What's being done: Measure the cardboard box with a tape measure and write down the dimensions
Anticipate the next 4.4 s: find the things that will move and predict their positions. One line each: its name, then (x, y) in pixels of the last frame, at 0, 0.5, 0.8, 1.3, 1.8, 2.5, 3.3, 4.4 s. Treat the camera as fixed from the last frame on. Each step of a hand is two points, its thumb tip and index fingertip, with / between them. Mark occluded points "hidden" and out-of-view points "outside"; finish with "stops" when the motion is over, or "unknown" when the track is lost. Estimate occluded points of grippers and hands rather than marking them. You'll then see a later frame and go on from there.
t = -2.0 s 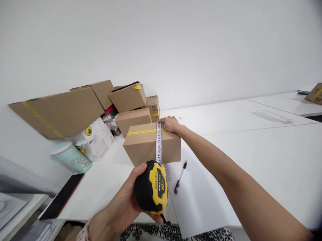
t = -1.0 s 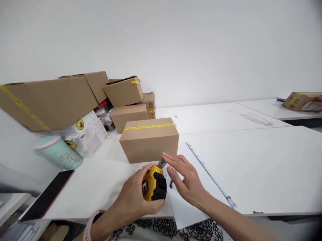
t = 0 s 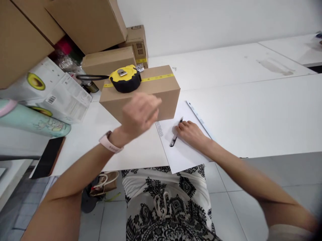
black and clear pen: (176, 133) (190, 136) (156, 126) (157, 123) (158, 125) stops
left hand: (155, 108)/(159, 101) (158, 126)/(163, 119) (157, 133)/(163, 124) (157, 131)/(163, 125) (159, 132)/(164, 126) stops
right hand: (179, 130)/(175, 134) (187, 125)/(190, 128) (164, 130)/(166, 131) (161, 131)/(167, 133) stops

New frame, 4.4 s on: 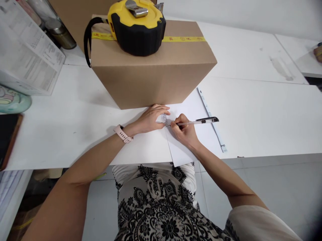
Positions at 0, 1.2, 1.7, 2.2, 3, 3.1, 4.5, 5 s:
yellow and black tape measure: (137, 26) (137, 26) (137, 26) (137, 26) (137, 26) (137, 26) (170, 138) hidden
black and clear pen: (194, 122) (195, 121) (196, 121) (195, 121) (191, 129) (189, 127) (198, 142) (198, 142)
right hand: (170, 123)/(177, 126) (172, 122)/(177, 126) (172, 122)/(178, 126) (172, 122)/(178, 126) (192, 117)/(186, 114) (195, 117)/(186, 112) unknown

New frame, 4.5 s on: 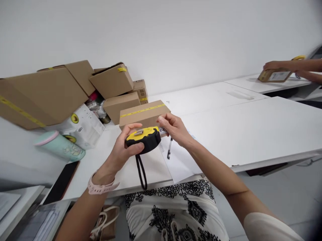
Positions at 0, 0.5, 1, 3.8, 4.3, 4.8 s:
yellow and black tape measure: (143, 139) (107, 119) (95, 125) (115, 123) (113, 124) (110, 125)
black and clear pen: (170, 149) (170, 149) (170, 149) (170, 149) (168, 154) (178, 145)
left hand: (145, 143)/(140, 126) (102, 111)/(110, 116) (89, 118)/(96, 124) (110, 115)/(114, 117) (109, 116)/(113, 117) unknown
right hand: (159, 115)/(158, 122) (176, 95)/(185, 95) (172, 101)/(176, 102) (174, 106)/(170, 110) (169, 151)/(168, 154) (174, 142)/(177, 147)

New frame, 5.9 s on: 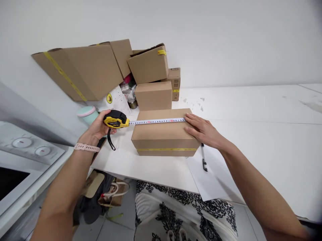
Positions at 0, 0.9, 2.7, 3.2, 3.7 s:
yellow and black tape measure: (116, 120) (117, 120) (215, 210) (215, 210) (146, 190)
left hand: (112, 111)/(118, 117) (111, 112)/(117, 118) (201, 217)/(230, 213) (209, 225)/(226, 210) (160, 211)/(144, 165)
right hand: (185, 127)/(181, 117) (186, 125)/(181, 118) (171, 110)/(172, 111) (171, 110)/(173, 112) (208, 110)/(206, 112)

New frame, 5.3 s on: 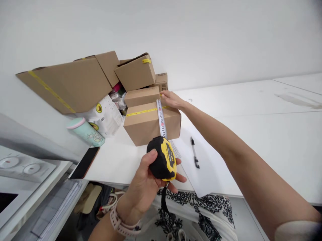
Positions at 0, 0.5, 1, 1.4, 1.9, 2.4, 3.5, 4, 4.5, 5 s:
yellow and black tape measure: (162, 159) (177, 168) (179, 168) (184, 190) (173, 161) (153, 127) (147, 110) stops
black and clear pen: (194, 153) (194, 153) (194, 153) (194, 153) (194, 153) (196, 152) (187, 149) (208, 141) (234, 157) (219, 158)
white paper pad with blue binding: (201, 163) (201, 163) (201, 163) (201, 163) (201, 163) (201, 163) (201, 163) (203, 157) (193, 159) (198, 158)
left hand: (157, 148)/(171, 150) (172, 157)/(188, 161) (174, 157)/(188, 160) (194, 214)/(188, 175) (179, 173)/(169, 147) (156, 148)/(154, 113) (150, 118)/(149, 102) (150, 120)/(149, 100) (152, 122)/(149, 101) (171, 150)/(175, 147)

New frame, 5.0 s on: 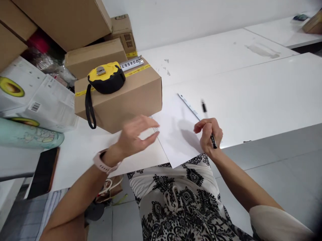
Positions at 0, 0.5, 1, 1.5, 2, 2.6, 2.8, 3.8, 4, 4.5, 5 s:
black and clear pen: (209, 125) (174, 125) (170, 129) (170, 130) (175, 125) stops
left hand: (156, 130)/(160, 126) (171, 162)/(166, 144) (163, 158)/(166, 144) (163, 156)/(164, 144) (164, 157)/(165, 144) (162, 155)/(165, 145) stops
right hand: (206, 120)/(196, 124) (166, 116)/(160, 123) (156, 129)/(161, 128) (156, 130)/(160, 128) (159, 131)/(165, 133) stops

